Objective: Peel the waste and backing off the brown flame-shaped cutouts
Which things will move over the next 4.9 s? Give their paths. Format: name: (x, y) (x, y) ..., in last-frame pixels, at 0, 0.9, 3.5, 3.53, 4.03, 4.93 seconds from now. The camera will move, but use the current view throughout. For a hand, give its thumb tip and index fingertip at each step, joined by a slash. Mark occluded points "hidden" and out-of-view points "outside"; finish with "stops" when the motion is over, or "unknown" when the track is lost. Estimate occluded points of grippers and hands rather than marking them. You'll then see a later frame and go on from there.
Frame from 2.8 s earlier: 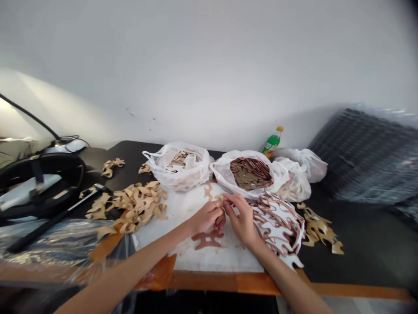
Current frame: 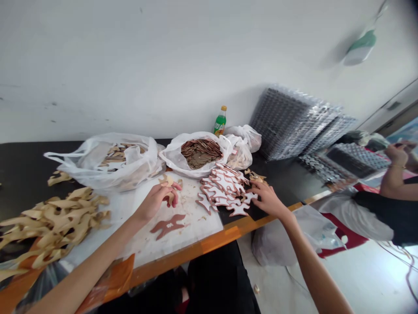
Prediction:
tan backing paper scraps: (256, 178) (256, 182) (274, 180) (273, 181) hidden hidden
right hand: (254, 198)/(247, 192) (247, 170)/(246, 166) (276, 182)/(274, 183) (276, 182)/(274, 184) (280, 178)/(281, 190) (277, 183)/(277, 187)

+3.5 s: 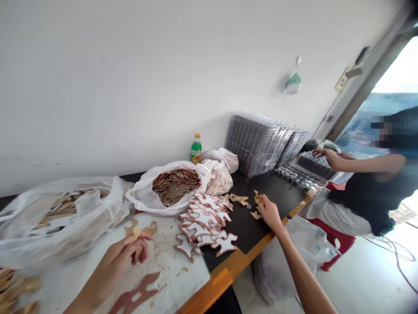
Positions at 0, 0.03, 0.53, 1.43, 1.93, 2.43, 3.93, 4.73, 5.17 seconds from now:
tan backing paper piece: (255, 215) (255, 215) (255, 215) (255, 215) (250, 226) hidden hidden hidden hidden
right hand: (260, 202)/(259, 203) (261, 202)/(259, 204) (263, 197)/(267, 209) (262, 203)/(263, 207) (247, 226)/(255, 228) (266, 192)/(269, 196) (265, 192)/(264, 198) (252, 202)/(248, 199) (244, 201)/(242, 204)

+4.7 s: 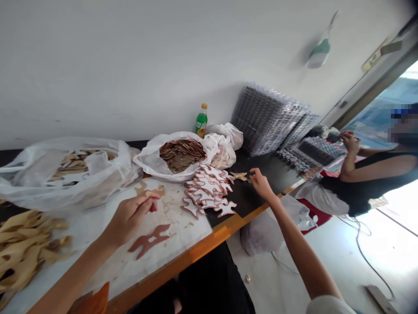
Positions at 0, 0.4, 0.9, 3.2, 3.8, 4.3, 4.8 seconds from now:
flame cutout with tan backing: (153, 194) (152, 195) (152, 195) (143, 197) (144, 194) (144, 193) hidden
tan flame-shaped backing paper: (239, 175) (241, 174) (260, 166) hidden hidden hidden hidden
left hand: (154, 200)/(152, 211) (152, 198)/(152, 212) (153, 199)/(154, 209) (151, 199)/(152, 199) (147, 197)/(148, 206) (147, 197)/(149, 202) unknown
right hand: (252, 177)/(248, 174) (244, 176)/(242, 179) (251, 160)/(255, 171) (160, 173)/(169, 180) (241, 179)/(238, 178) (244, 174)/(242, 171) (244, 173)/(244, 171)

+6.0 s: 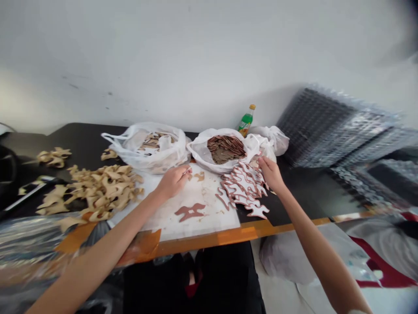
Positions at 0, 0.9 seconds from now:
right hand: (256, 159)/(260, 169) (194, 169)/(187, 163)

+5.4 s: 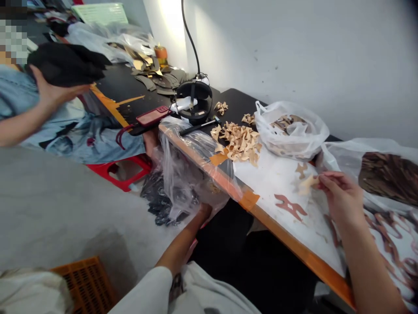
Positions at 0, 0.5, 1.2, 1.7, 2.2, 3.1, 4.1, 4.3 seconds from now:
flame cutout with tan backing: (308, 183) (307, 185) (313, 189) (305, 189) (312, 188) (311, 186) (308, 186) (300, 191)
clear plastic waste bag: (193, 179) (193, 181) (193, 184) (195, 187) (289, 200) stops
right hand: (318, 178)/(323, 174) (318, 178)/(323, 173) (321, 180)/(325, 174) (311, 181)/(312, 174) (324, 179)/(324, 176) (326, 177)/(321, 172) (319, 181)/(315, 185) (320, 182)/(317, 186)

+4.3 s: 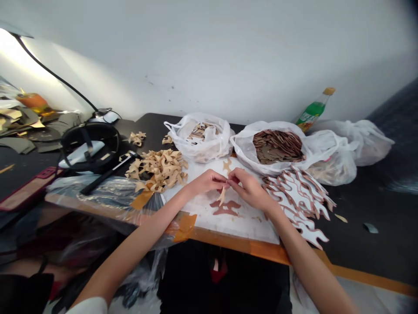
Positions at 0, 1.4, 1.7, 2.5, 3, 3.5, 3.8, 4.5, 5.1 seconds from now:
right hand: (230, 180)/(231, 184) (229, 183)/(229, 184) (229, 186)/(230, 188) (238, 173)/(238, 179) (256, 160)/(257, 179) (230, 177)/(226, 172) (226, 180)/(226, 180) (229, 186)/(229, 189) (227, 186)/(228, 186)

